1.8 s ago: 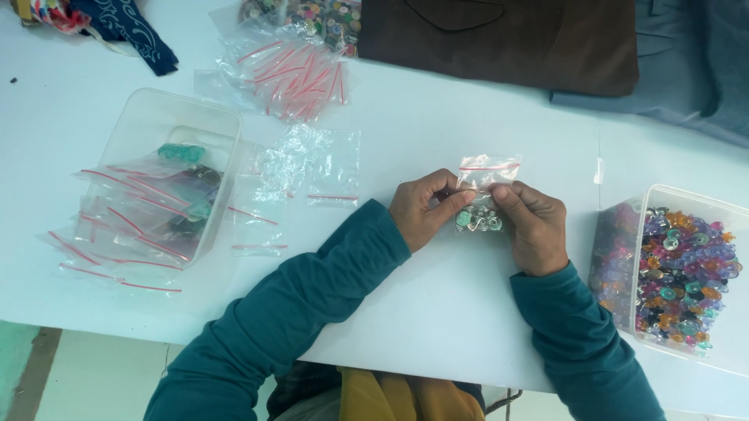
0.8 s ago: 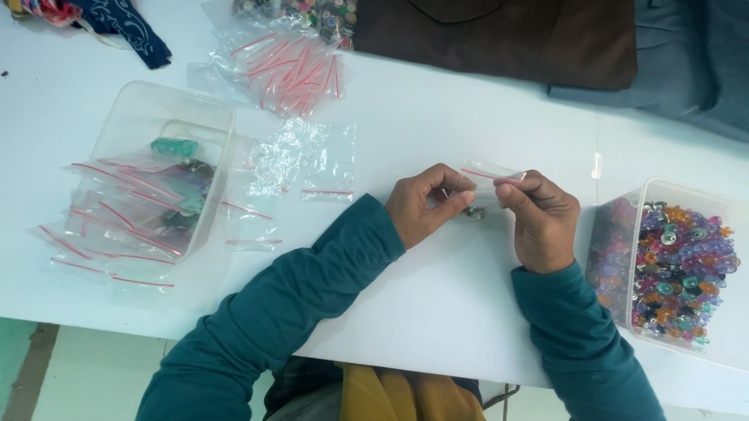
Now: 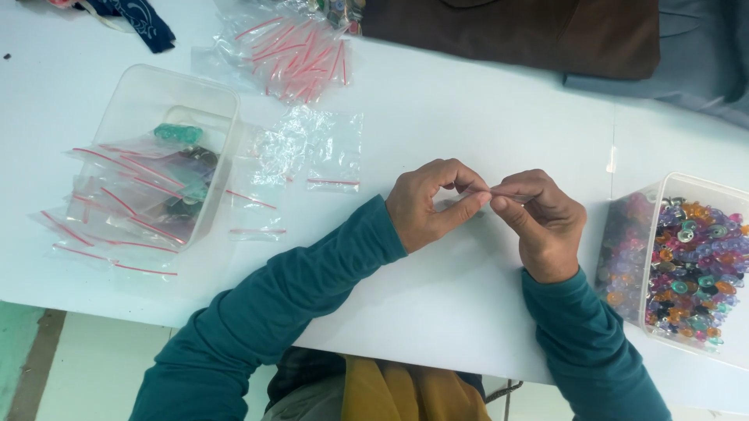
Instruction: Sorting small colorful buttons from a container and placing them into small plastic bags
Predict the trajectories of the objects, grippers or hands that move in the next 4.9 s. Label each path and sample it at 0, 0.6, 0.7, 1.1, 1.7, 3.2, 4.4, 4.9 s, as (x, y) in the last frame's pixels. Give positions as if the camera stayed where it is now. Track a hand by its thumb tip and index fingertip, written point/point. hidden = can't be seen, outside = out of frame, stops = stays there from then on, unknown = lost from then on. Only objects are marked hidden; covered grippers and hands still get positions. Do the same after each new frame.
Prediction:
small zip bag of silvery buttons: (483, 203) (482, 206) (484, 205) (487, 202) (480, 192) (197, 102) (189, 145) (189, 145)
left hand: (485, 199)/(485, 192) (482, 200)/(481, 198) (480, 201)/(479, 197) (477, 193)/(478, 189) (463, 175)/(462, 170) (112, 78)/(107, 74) (497, 183)/(492, 162) (637, 252)/(639, 229)
right hand: (493, 196)/(497, 191) (492, 195)/(494, 192) (498, 191)/(501, 186) (513, 183)/(515, 180) (524, 180)/(528, 180) (193, 98)/(204, 99) (539, 257)/(532, 241) (724, 266)/(733, 223)

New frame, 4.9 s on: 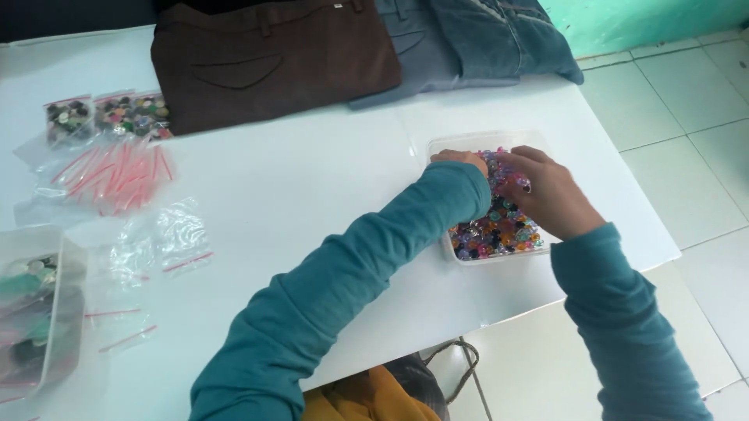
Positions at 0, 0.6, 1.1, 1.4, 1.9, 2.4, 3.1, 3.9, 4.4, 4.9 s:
left hand: (470, 201)/(465, 183) (465, 197)/(461, 190) (482, 209)/(475, 187) (473, 188)/(491, 181) (480, 217)/(487, 207) (493, 198)/(486, 190) (319, 205)/(313, 199) (435, 202)/(440, 194) (486, 224)/(484, 224) (482, 229)/(481, 218)
right hand: (505, 186)/(496, 153) (541, 189)/(517, 163) (520, 185)/(493, 164) (555, 213)/(514, 198) (506, 226)/(495, 209) (504, 205)/(500, 193) (342, 203)/(335, 195) (464, 237)/(460, 221) (506, 228)/(495, 214) (507, 223)/(496, 213)

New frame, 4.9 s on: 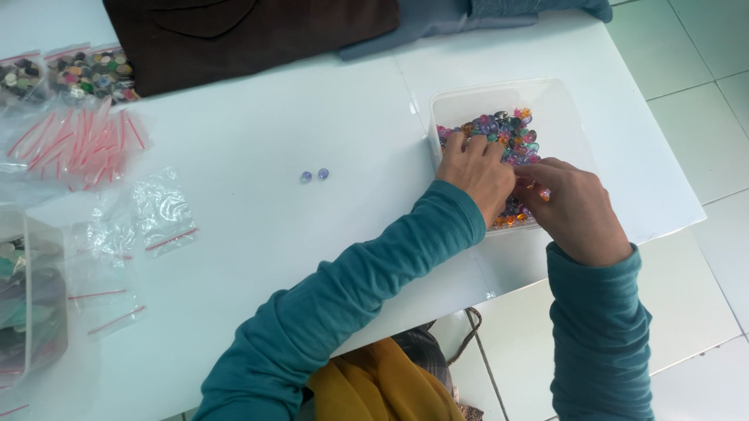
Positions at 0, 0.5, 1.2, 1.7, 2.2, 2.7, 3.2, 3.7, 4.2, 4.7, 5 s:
translucent purple button: hidden (396, 172) (318, 196) (315, 199) stops
translucent purple button: hidden (429, 169) hidden hidden (332, 196) stops
translucent purple button: hidden hidden hidden hidden hidden hidden (441, 196) (316, 228) stops
translucent purple button: hidden hidden hidden hidden hidden hidden (458, 191) (343, 218) (336, 221) stops
left hand: (494, 195)/(493, 183) (403, 176)/(393, 169) (326, 201)/(317, 191) (367, 184)/(361, 170) (496, 192)/(493, 185) (492, 189)/(490, 189) (444, 204)/(432, 189) (319, 234)/(311, 224) (322, 234)/(314, 212) (497, 192)/(492, 183) (512, 202)/(496, 189)
right hand: (523, 189)/(511, 178) (435, 178)/(429, 165) (332, 194)/(317, 180) (384, 202)/(376, 193) (530, 198)/(526, 184) (512, 200)/(513, 183) (462, 195)/(457, 182) (343, 223)/(331, 216) (346, 224)/(334, 214) (539, 180)/(531, 169) (530, 187)/(525, 171)

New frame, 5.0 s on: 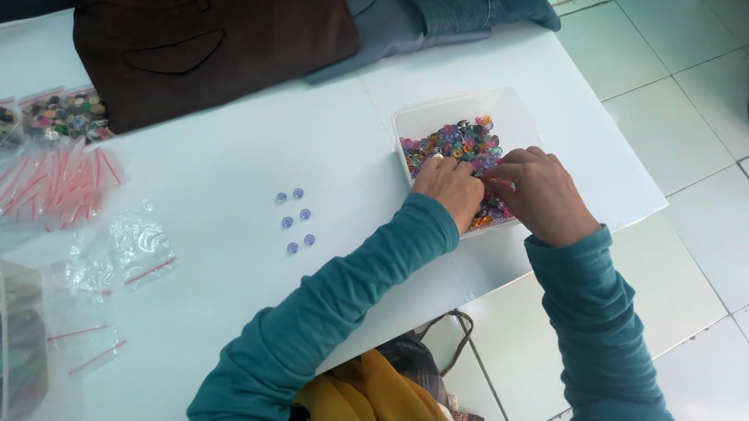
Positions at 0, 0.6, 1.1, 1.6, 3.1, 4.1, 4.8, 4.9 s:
clear zip bag with red seal: (140, 243) (140, 243) (140, 243) (140, 243) (140, 243) (140, 243) (145, 259) (155, 250)
translucent purple button: hidden (480, 165) (341, 254) (332, 257) (322, 258) stops
translucent purple button: hidden hidden hidden hidden (339, 182) hidden (230, 200) hidden
translucent purple button: hidden hidden hidden hidden (408, 166) hidden (242, 201) hidden
left hand: (481, 206)/(465, 195) (451, 181)/(433, 173) (303, 274)/(291, 266) (306, 279)/(292, 266) (357, 183)/(351, 176) (259, 170)/(257, 171) (162, 278)/(147, 235) (167, 253)/(164, 229)
right hand: (493, 190)/(487, 176) (476, 175)/(477, 160) (326, 264)/(320, 258) (316, 271)/(314, 259) (422, 165)/(428, 154) (278, 171)/(273, 162) (173, 249)/(175, 247) (183, 243)/(180, 242)

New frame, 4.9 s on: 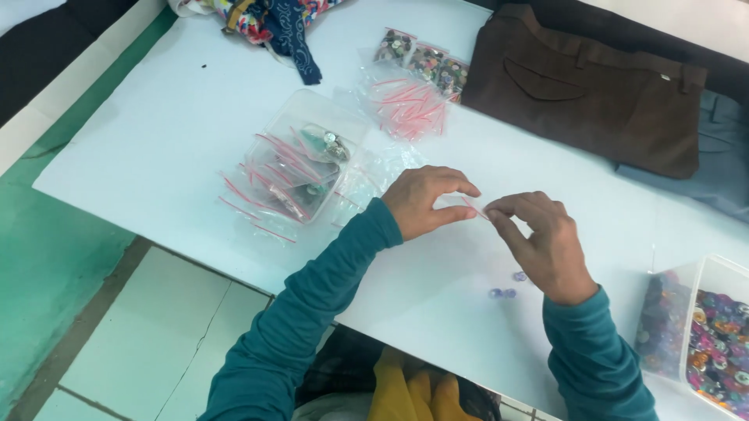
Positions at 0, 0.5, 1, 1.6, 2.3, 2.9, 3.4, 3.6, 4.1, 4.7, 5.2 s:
clear zip bag with red seal: (470, 205) (568, 207) (559, 214) (549, 216) (546, 211) (543, 215) (542, 210) (541, 212) (541, 214) (540, 219) (542, 210)
left hand: (473, 212)/(479, 195) (567, 216)/(554, 209) (553, 239)/(573, 188) (562, 243)/(570, 199) (554, 237)/(562, 194) (556, 242)/(560, 196) (552, 238)/(558, 193) (552, 238)/(559, 195) (553, 242)/(561, 197) (550, 247)/(558, 203) (548, 238)/(555, 195)
right hand: (491, 216)/(487, 213) (591, 224)/(596, 212) (556, 232)/(560, 229) (602, 228)/(596, 216) (553, 219)/(556, 209) (571, 219)/(578, 202) (581, 219)/(587, 205) (556, 240)/(565, 226) (564, 226)/(569, 215) (564, 226)/(574, 208) (545, 262)/(551, 240)

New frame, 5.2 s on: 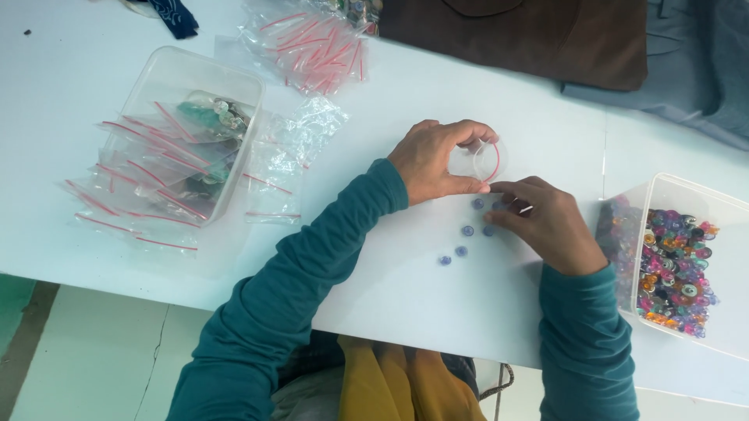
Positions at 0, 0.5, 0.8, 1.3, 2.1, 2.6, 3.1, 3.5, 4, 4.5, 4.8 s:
clear zip bag with red seal: (479, 159) (480, 161) (480, 169) (482, 175) (481, 169) (487, 177) (489, 186) (487, 173) (487, 173) (487, 184) (490, 180)
translucent purple button: (477, 203) (481, 202) (523, 173) (511, 176) hidden hidden hidden hidden hidden hidden hidden
translucent purple button: (467, 230) (467, 230) (467, 230) (467, 230) (466, 232) (523, 192) hidden hidden hidden hidden hidden
translucent purple button: (445, 260) (445, 260) (445, 260) (445, 260) (445, 260) (445, 260) (445, 260) (445, 260) (454, 261) (522, 184) hidden
left hand: (488, 190)/(491, 139) (491, 193)/(494, 140) (491, 201)/(496, 153) (491, 207)/(497, 156) (486, 198)/(492, 149) (492, 211)/(499, 163) (494, 220)/(504, 170) (491, 202)/(498, 151) (493, 203)/(503, 153) (494, 217)/(502, 167) (491, 210)/(508, 161)
right hand: (488, 216)/(493, 189) (478, 205)/(478, 192) (518, 179)/(527, 165) (507, 184)/(518, 166) (470, 240)/(463, 222) (520, 200)/(526, 185) (511, 195)/(521, 178) (470, 248)/(471, 226) (447, 265)/(444, 252) (513, 193)/(522, 174) (534, 179)/(531, 166)

